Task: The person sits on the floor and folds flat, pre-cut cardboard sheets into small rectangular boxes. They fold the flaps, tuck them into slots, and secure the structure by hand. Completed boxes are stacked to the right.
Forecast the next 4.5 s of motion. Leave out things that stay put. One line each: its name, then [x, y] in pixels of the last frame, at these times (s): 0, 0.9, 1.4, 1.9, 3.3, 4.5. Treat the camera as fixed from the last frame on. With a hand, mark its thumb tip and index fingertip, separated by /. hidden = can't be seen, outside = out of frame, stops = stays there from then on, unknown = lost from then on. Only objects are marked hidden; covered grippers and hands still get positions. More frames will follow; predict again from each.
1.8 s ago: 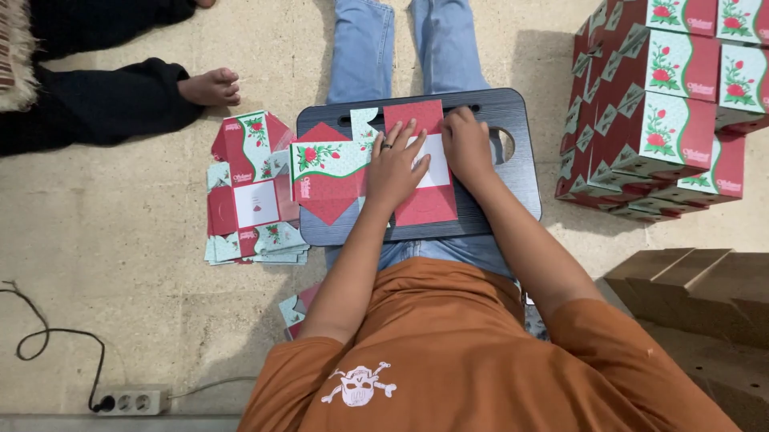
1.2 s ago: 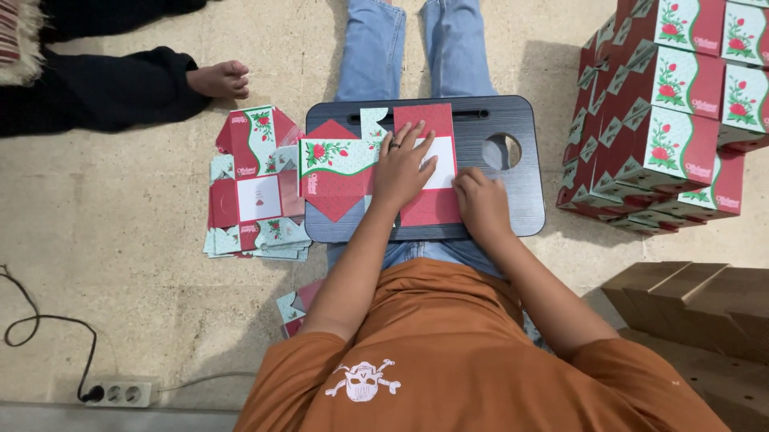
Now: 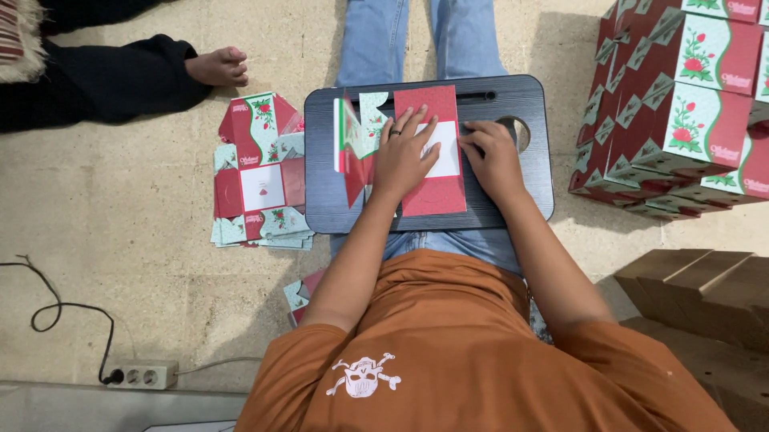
red floral cardboard box blank: [394, 152] [381, 158] [383, 157] [380, 157] [374, 130] [442, 111]
left hand: [439, 146]/[438, 119] [440, 148]/[439, 122] [441, 148]/[439, 121] [440, 148]/[439, 122] [322, 174]/[320, 158] [397, 165]/[369, 121]
right hand: [462, 143]/[461, 141] [458, 126]/[460, 123] [462, 190]/[460, 185] [456, 210]/[454, 196] [394, 174]/[407, 126] [469, 127]/[456, 117]

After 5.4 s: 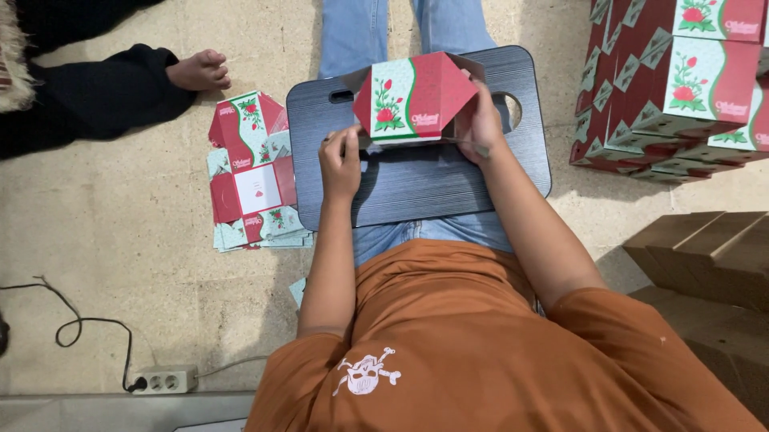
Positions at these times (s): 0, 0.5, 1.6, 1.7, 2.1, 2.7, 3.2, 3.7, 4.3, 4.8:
red floral cardboard box blank: [411, 98] [409, 119] [396, 118] stops
left hand: [353, 132]/[365, 128] [368, 140]/[337, 96] [400, 149]/[389, 107] [399, 150]/[389, 111] [385, 123]/[385, 106] [412, 135]/[409, 108] stops
right hand: [472, 78]/[458, 76] [445, 98]/[443, 69] [448, 105]/[440, 101] [428, 116]/[424, 105] [414, 127]/[411, 124] [425, 100]/[429, 100] [431, 105]/[436, 109] [429, 104]/[434, 107] [429, 99]/[437, 105] [427, 98]/[433, 103]

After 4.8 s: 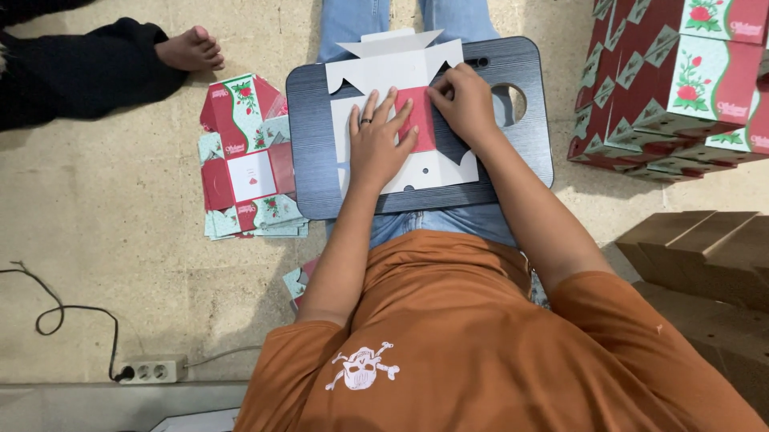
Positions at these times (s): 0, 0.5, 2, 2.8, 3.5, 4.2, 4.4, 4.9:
red floral cardboard box blank: [398, 110] [398, 114] [385, 86] [383, 90] [386, 87] [356, 91] [352, 102] [353, 114]
left hand: [415, 129]/[412, 103] [415, 131]/[412, 104] [421, 129]/[423, 107] [424, 134]/[420, 110] [425, 132]/[423, 108] [413, 135]/[405, 107] [408, 127]/[405, 99] [419, 107]/[397, 91]
right hand: [431, 90]/[438, 95] [428, 92]/[436, 98] [435, 145]/[426, 129] [440, 136]/[444, 136] [435, 183]/[435, 135] [435, 117]/[423, 99] [447, 88]/[449, 69] [463, 85]/[459, 105]

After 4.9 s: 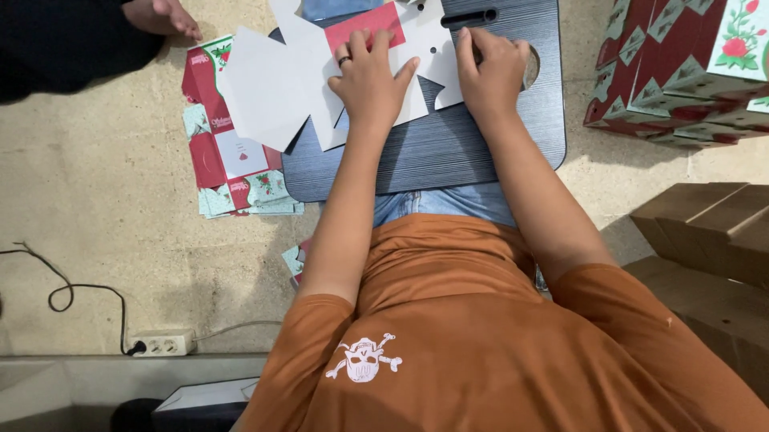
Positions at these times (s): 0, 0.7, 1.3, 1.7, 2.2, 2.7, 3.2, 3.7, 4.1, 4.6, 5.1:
red floral cardboard box blank: [341, 72] [343, 88] [346, 87] [343, 92] [343, 93] [344, 92] [350, 89] [346, 90] [348, 83] [367, 76] [371, 75]
left hand: [416, 61]/[390, 42] [419, 54]/[383, 45] [402, 50]/[393, 28] [426, 73]/[428, 45] [425, 72]/[427, 43] [414, 73]/[431, 43] [414, 71]/[430, 45] [362, 63]/[358, 44] [369, 104]/[361, 77] [400, 84]/[375, 54] [403, 80]/[382, 54]
right hand: [465, 32]/[461, 57] [482, 27]/[473, 41] [458, 42]/[458, 1] [456, 36]/[451, 11] [428, 62]/[439, 8] [437, 55]/[450, 9] [453, 45]/[460, 29] [452, 44]/[473, 32] [455, 44]/[459, 9] [456, 35]/outside [445, 50]/[432, 20]

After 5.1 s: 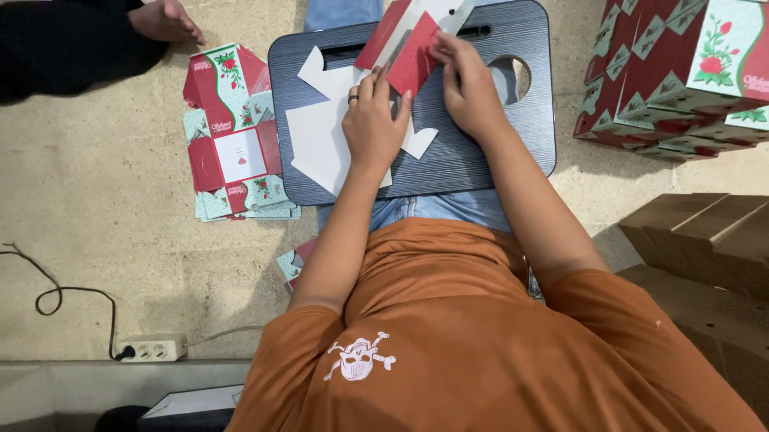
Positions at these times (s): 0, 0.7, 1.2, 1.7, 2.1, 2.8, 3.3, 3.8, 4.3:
left hand: [408, 92]/[388, 67] [405, 92]/[400, 60] [403, 97]/[398, 65] [397, 95]/[397, 66] [398, 96]/[400, 67] [430, 163]/[408, 98] [437, 132]/[417, 94] [376, 103]/[378, 75] [380, 102]/[387, 87]
right hand: [450, 65]/[438, 36] [451, 39]/[453, 26] [433, 59]/[453, 30] [403, 98]/[460, 12] [442, 50]/outside [457, 51]/[486, 13] [462, 46]/[463, 38] [422, 73]/[425, 45] [411, 83]/[423, 49]

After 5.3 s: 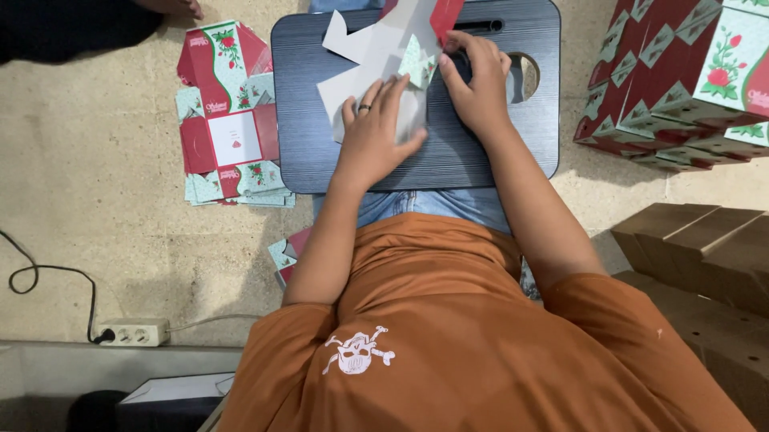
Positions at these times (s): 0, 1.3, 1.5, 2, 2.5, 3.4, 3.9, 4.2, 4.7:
red floral cardboard box blank: [389, 60] [392, 54] [384, 62] [354, 94] [353, 101] [361, 101] [347, 109] stops
left hand: [423, 131]/[406, 78] [400, 112]/[403, 88] [416, 119]/[405, 91] [435, 106]/[412, 97] [434, 146]/[409, 107] [438, 89]/[409, 99] [417, 71]/[421, 50] [410, 74]/[411, 51] [408, 83]/[415, 82]
right hand: [443, 59]/[445, 37] [402, 156]/[432, 63] [439, 101]/[468, 49] [504, 86]/[497, 74] [479, 83]/[477, 81] [482, 77]/[467, 67] [450, 59]/[447, 41] [449, 59]/[450, 38] [447, 51]/[448, 41]

